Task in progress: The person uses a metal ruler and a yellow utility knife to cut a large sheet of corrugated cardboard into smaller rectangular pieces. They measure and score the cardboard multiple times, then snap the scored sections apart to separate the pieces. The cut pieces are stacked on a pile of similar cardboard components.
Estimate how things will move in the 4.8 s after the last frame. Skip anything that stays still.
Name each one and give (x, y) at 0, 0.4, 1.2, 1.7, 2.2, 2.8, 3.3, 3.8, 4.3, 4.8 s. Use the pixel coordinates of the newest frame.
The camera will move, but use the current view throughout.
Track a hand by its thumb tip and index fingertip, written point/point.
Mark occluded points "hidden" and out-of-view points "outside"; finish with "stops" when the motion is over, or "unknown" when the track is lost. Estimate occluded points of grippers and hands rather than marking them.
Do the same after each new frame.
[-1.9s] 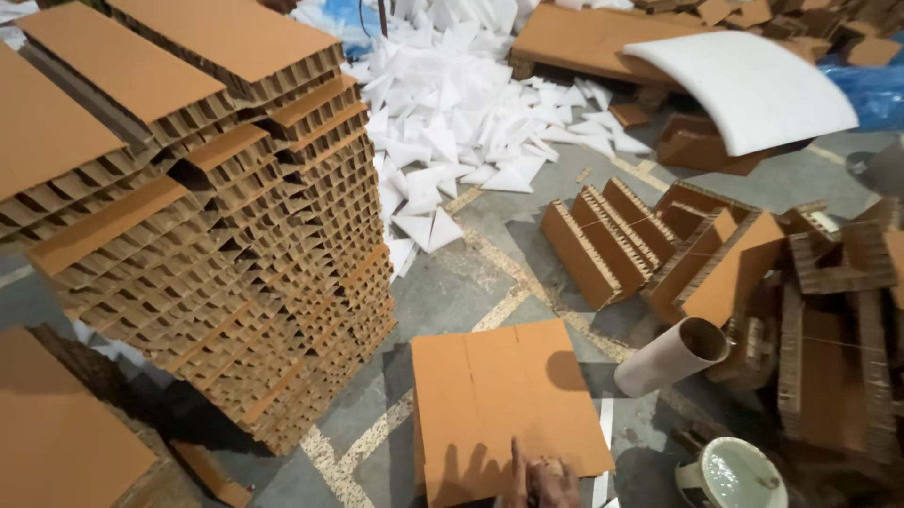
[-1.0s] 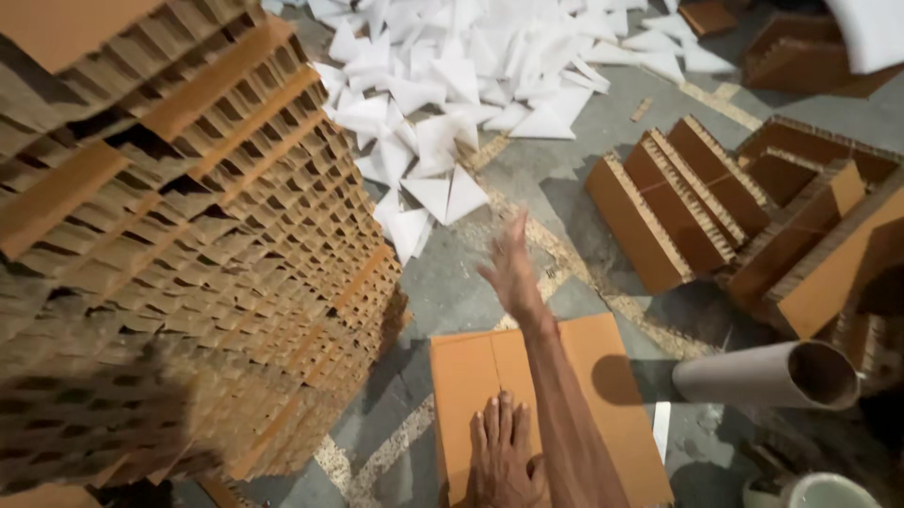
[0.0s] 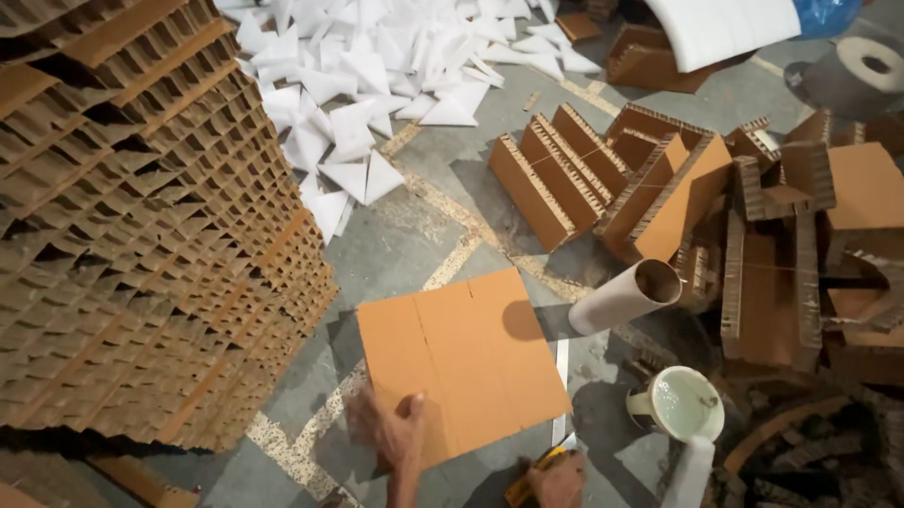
scored square cardboard sheet: (460, 367) (443, 369) stops
yellow utility knife: (537, 474) (567, 449) (537, 411) (540, 406) (561, 417) (404, 305) (407, 315) (420, 414) (439, 466) (441, 474)
left hand: (421, 396)/(360, 384) (425, 477)/(357, 419) (383, 451)/(358, 423) (395, 434)/(343, 408) (427, 458)/(399, 379) (433, 440)/(388, 362) (421, 458)/(401, 377) (418, 437)/(397, 378) (406, 455)/(404, 383) (410, 468)/(404, 387)
right hand: (545, 456)/(582, 451) (563, 422)/(567, 432) (520, 424)/(539, 388) (521, 392)/(538, 373) (523, 385)/(531, 379) (399, 311)/(404, 292) (405, 317)/(402, 301) (425, 417)/(420, 401) (440, 494)/(441, 466) (444, 500)/(442, 473)

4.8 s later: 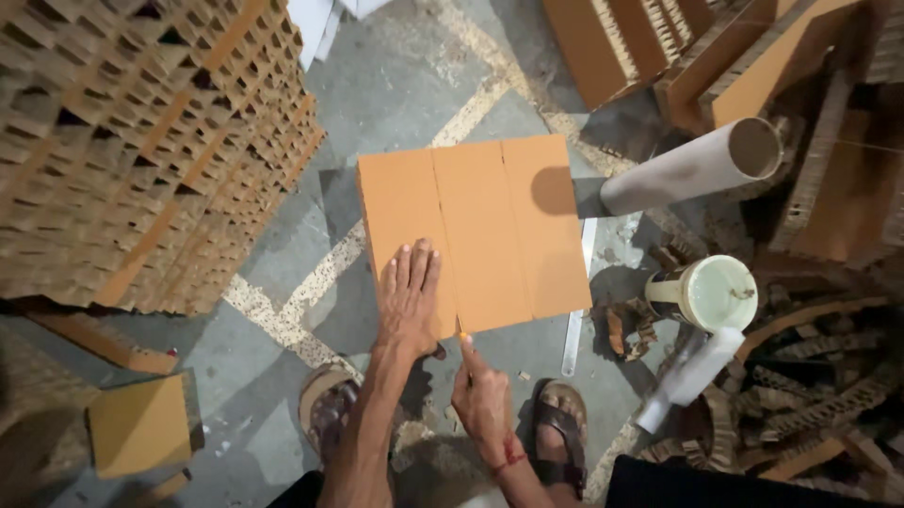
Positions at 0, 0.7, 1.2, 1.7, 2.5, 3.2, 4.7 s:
yellow utility knife: (465, 343) (575, 367) (586, 337) (606, 343) (506, 372) (495, 356) (496, 351)
metal ruler: (579, 299) (579, 299) (587, 280) (600, 282) (454, 253) (447, 240) (437, 235)
left hand: (431, 333)/(431, 251) (441, 360)/(427, 255) (459, 329)/(432, 252) (456, 326)/(428, 247) (456, 329)/(430, 251) stops
right hand: (466, 368)/(466, 342) (559, 373)/(568, 363) (568, 334)/(584, 341) (591, 345)/(603, 340) (484, 339)/(488, 342) (473, 333)/(475, 335) (475, 329)/(478, 315)

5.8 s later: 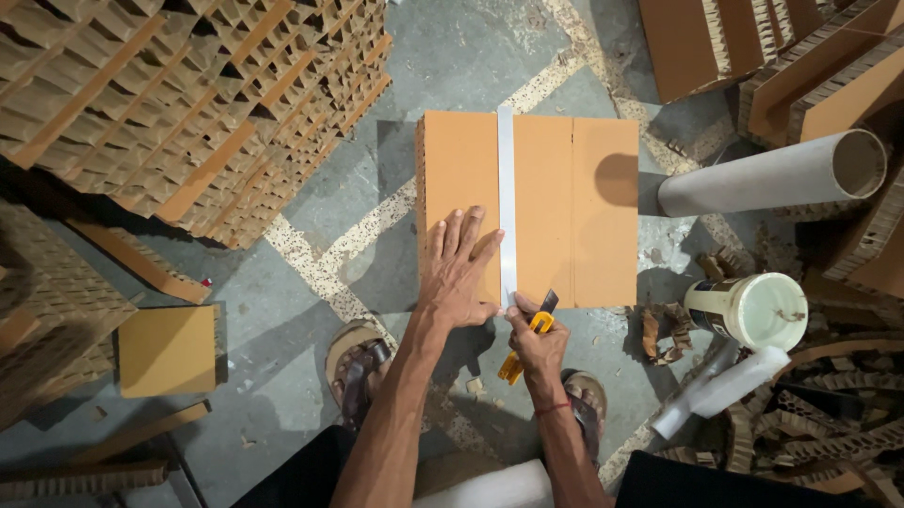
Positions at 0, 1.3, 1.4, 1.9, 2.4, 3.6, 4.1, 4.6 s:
left hand: (493, 310)/(501, 230) (507, 241)/(505, 144) (504, 221)/(511, 129) (505, 193)/(506, 108) stops

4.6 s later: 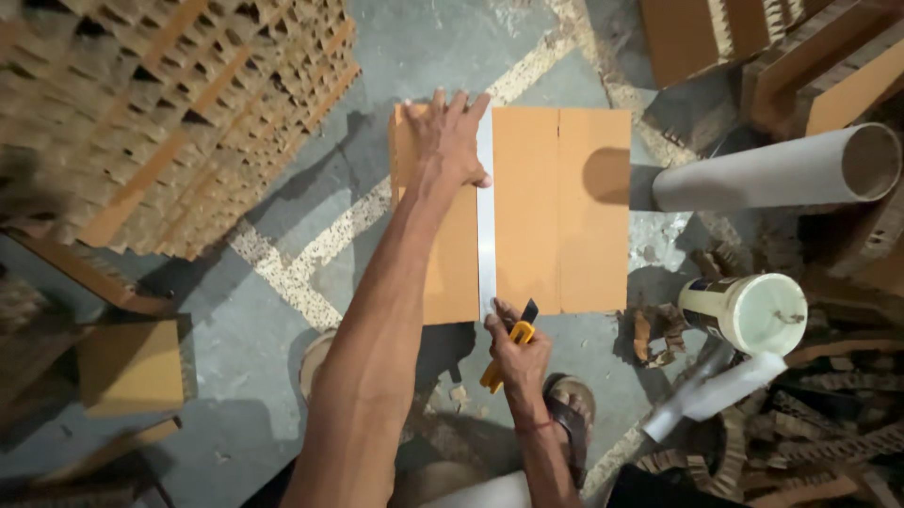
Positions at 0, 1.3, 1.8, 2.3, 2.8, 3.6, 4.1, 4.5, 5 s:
yellow utility knife: (511, 346) (498, 365) (501, 352) (503, 355) (529, 337) (510, 147) (503, 145) (505, 202) (506, 280)
metal ruler: (486, 212) (481, 235) (479, 220) (481, 218) (483, 220) (489, 213) (487, 214) (488, 216) (486, 209)
left hand: (484, 188)/(483, 95) (482, 272)/(481, 154) (475, 266)/(483, 154) (480, 267)/(483, 156) (479, 267)/(478, 154) (487, 262)/(484, 147) (484, 263)/(481, 150) stops
right hand: (492, 317)/(496, 303) (481, 336)/(489, 321) (482, 322)/(484, 313) (484, 323)/(485, 315) (512, 309)/(514, 302) (504, 144)/(509, 125) (499, 143)/(501, 124) (500, 202)/(500, 181) (503, 279)/(503, 257)

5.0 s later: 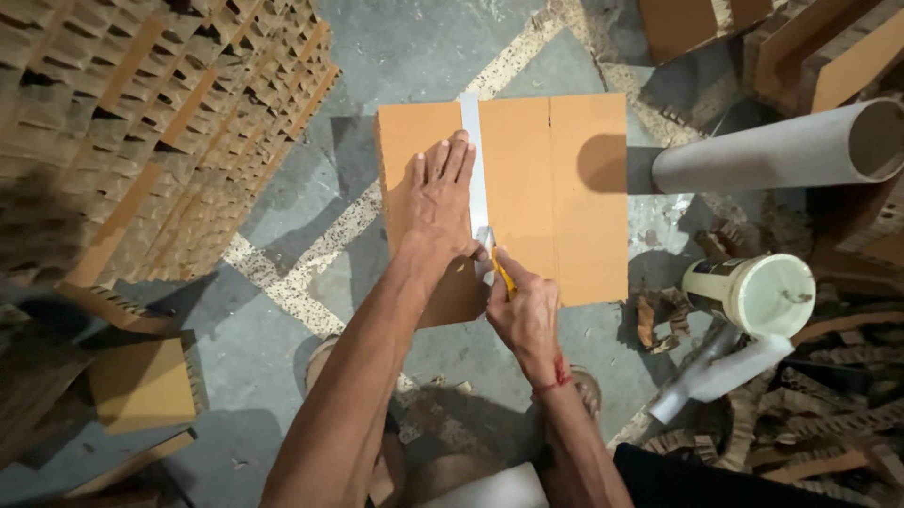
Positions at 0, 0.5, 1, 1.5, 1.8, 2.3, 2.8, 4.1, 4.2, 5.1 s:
yellow utility knife: (503, 274) (505, 331) (532, 368) (509, 207) (493, 142) (488, 124) (486, 115) (505, 338) (502, 337) (491, 352)
left hand: (480, 257)/(466, 145) (479, 262)/(466, 147) (479, 262)/(465, 150) (478, 235)/(473, 140) (481, 260)/(466, 144) stops
right hand: (500, 272)/(499, 250) (506, 334)/(504, 314) (528, 372)/(534, 345) (505, 212)/(517, 189) (489, 148)/(497, 122) (483, 138)/(487, 115) (477, 125)/(486, 106) (503, 340)/(499, 316) (503, 342)/(500, 317) (490, 357)/(494, 332)

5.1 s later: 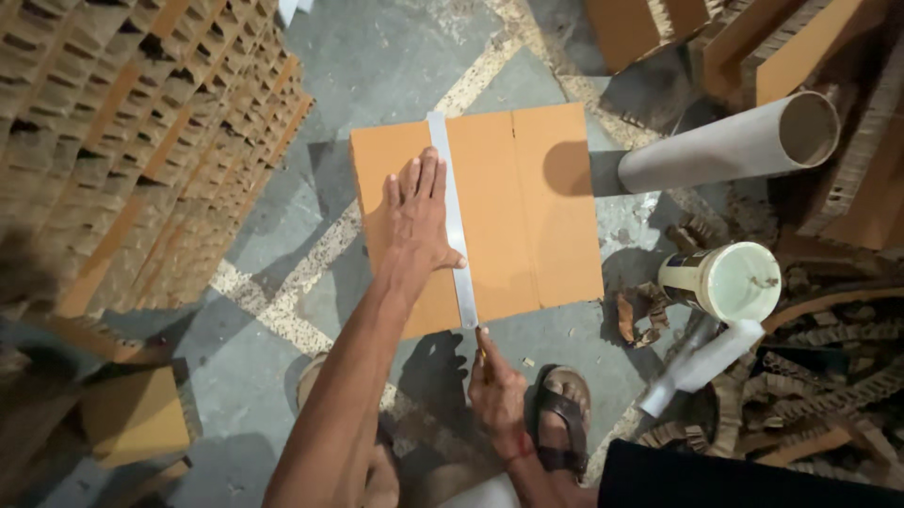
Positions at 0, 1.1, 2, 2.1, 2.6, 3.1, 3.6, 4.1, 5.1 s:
scored square cardboard sheet: (479, 217) (491, 225) (478, 259) (470, 272) (410, 221) (458, 249) (474, 238) (462, 237) (465, 239)
yellow utility knife: (480, 353) (555, 388) (511, 372) (507, 376) (537, 373) (551, 363) (606, 291) (569, 270) (605, 326)
metal ruler: (453, 220) (552, 265) (588, 351) stops
left hand: (461, 265)/(435, 161) (439, 216)/(404, 126) (417, 223)/(368, 186) (408, 215)/(353, 191) (288, 234)/(246, 232) (458, 338)/(462, 330) (459, 316)/(424, 302) (466, 358)/(380, 280) (436, 350)/(402, 270)
right hand: (480, 358)/(482, 333) (575, 352)/(568, 353) (520, 333)/(521, 335) (514, 335)/(515, 342) (552, 328)/(547, 326) (540, 326)/(542, 315) (576, 269)/(581, 269) (562, 248)/(558, 229) (579, 342)/(601, 335)

